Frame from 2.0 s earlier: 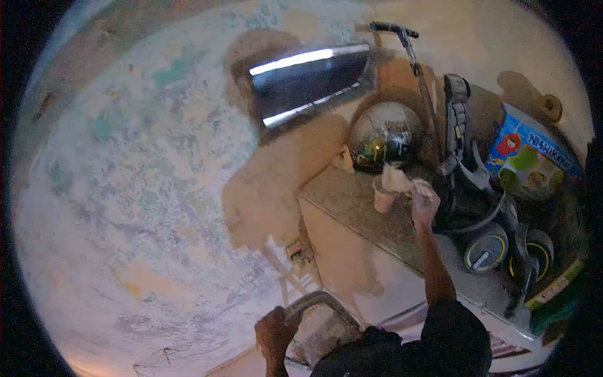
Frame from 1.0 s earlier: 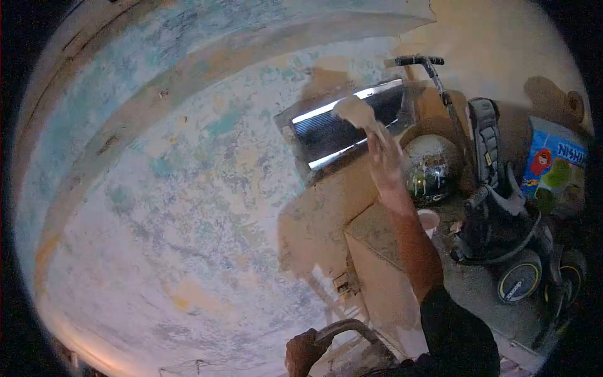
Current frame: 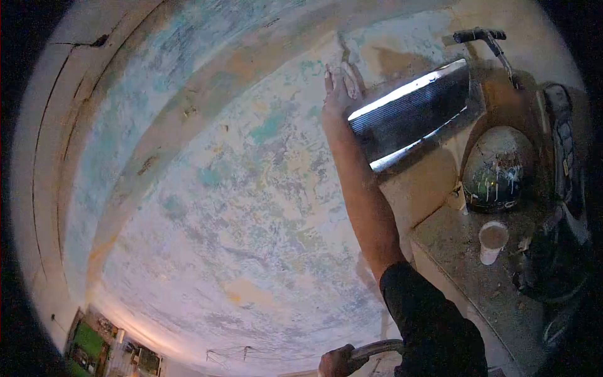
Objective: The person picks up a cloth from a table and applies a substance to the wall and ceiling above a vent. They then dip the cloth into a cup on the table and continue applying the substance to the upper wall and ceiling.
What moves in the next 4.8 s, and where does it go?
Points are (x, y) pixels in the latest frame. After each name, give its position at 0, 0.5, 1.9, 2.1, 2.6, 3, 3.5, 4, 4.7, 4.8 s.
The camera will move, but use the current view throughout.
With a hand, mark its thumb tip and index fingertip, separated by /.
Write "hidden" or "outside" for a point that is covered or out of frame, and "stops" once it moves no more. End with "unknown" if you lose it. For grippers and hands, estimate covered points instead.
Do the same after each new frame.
paint-covered flat brush: (337, 60) (279, 88) (324, 56) (290, 73) (318, 50) (353, 40) (238, 82) (336, 25) (276, 67) (254, 83)
right hand: (347, 75)/(347, 63) (280, 105)/(285, 95) (322, 73)/(332, 64) (301, 89)/(301, 84) (331, 69)/(335, 58) (359, 58)/(366, 52) (242, 103)/(251, 87) (353, 55)/(359, 44) (275, 89)/(282, 82) (255, 107)/(266, 96)

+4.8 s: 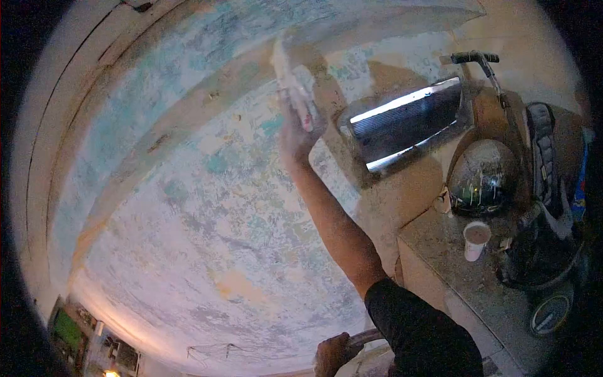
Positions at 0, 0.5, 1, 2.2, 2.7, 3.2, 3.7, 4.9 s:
paint-covered flat brush: (287, 76) (298, 72) (337, 55) (375, 272) (363, 141) (351, 68) (306, 49) (349, 49)
right hand: (287, 97)/(295, 90) (311, 98)/(315, 87) (333, 74)/(347, 66) (367, 261)/(373, 259) (393, 127)/(390, 130) (358, 64)/(357, 64) (286, 55)/(321, 45) (359, 67)/(364, 61)

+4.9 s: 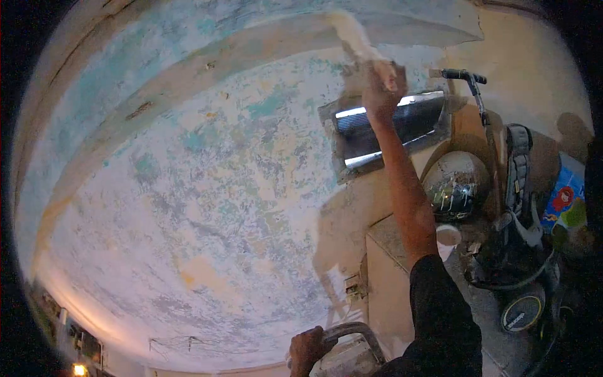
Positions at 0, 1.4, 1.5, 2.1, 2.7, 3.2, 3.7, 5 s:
paint-covered flat brush: (361, 45) (353, 54) (317, 60) (341, 57) (311, 63) (257, 99) hidden (438, 220)
right hand: (367, 63)/(372, 59) (344, 67)/(352, 61) (307, 81)/(313, 69) (343, 74)/(343, 66) (304, 73)/(310, 69) (256, 109)/(261, 98) (366, 96)/(363, 100) (447, 222)/(448, 216)

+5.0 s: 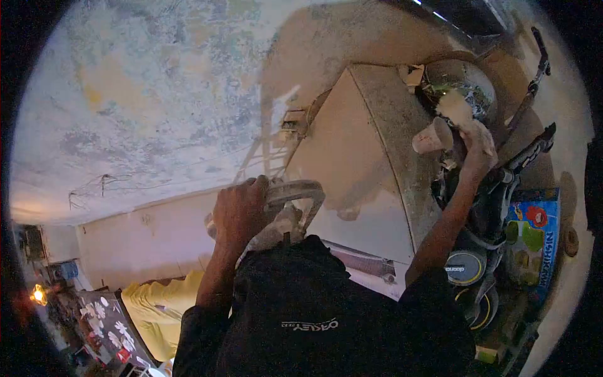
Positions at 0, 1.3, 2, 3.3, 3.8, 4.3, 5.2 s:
paint-covered flat brush: (462, 117) (460, 143) (473, 148) (454, 157) (458, 158) (465, 162) (452, 157)
left hand: (279, 203)/(261, 193) (282, 207)/(263, 196) (284, 204)/(262, 197) (296, 213)/(272, 202) (297, 212)/(272, 202) (299, 213)/(274, 204) (289, 207)/(267, 196)
right hand: (472, 128)/(474, 123) (463, 137)/(463, 141) (474, 155)/(476, 153) (451, 173)/(452, 171) (454, 173)/(456, 171) (462, 177)/(464, 174) (446, 175)/(452, 173)

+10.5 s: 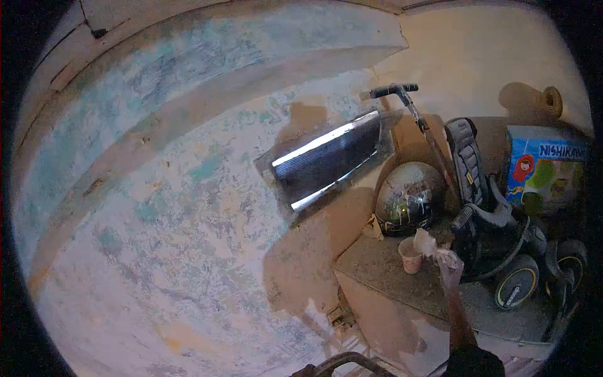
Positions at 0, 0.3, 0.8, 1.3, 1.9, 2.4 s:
paint-covered flat brush: (432, 248) (431, 248) (431, 247) (427, 245) (423, 246) (420, 237)
right hand: (441, 257)/(441, 255) (441, 257)/(442, 254) (441, 257)/(441, 252) (439, 250)/(438, 248) (434, 247)/(434, 243) (441, 244)/(433, 242)

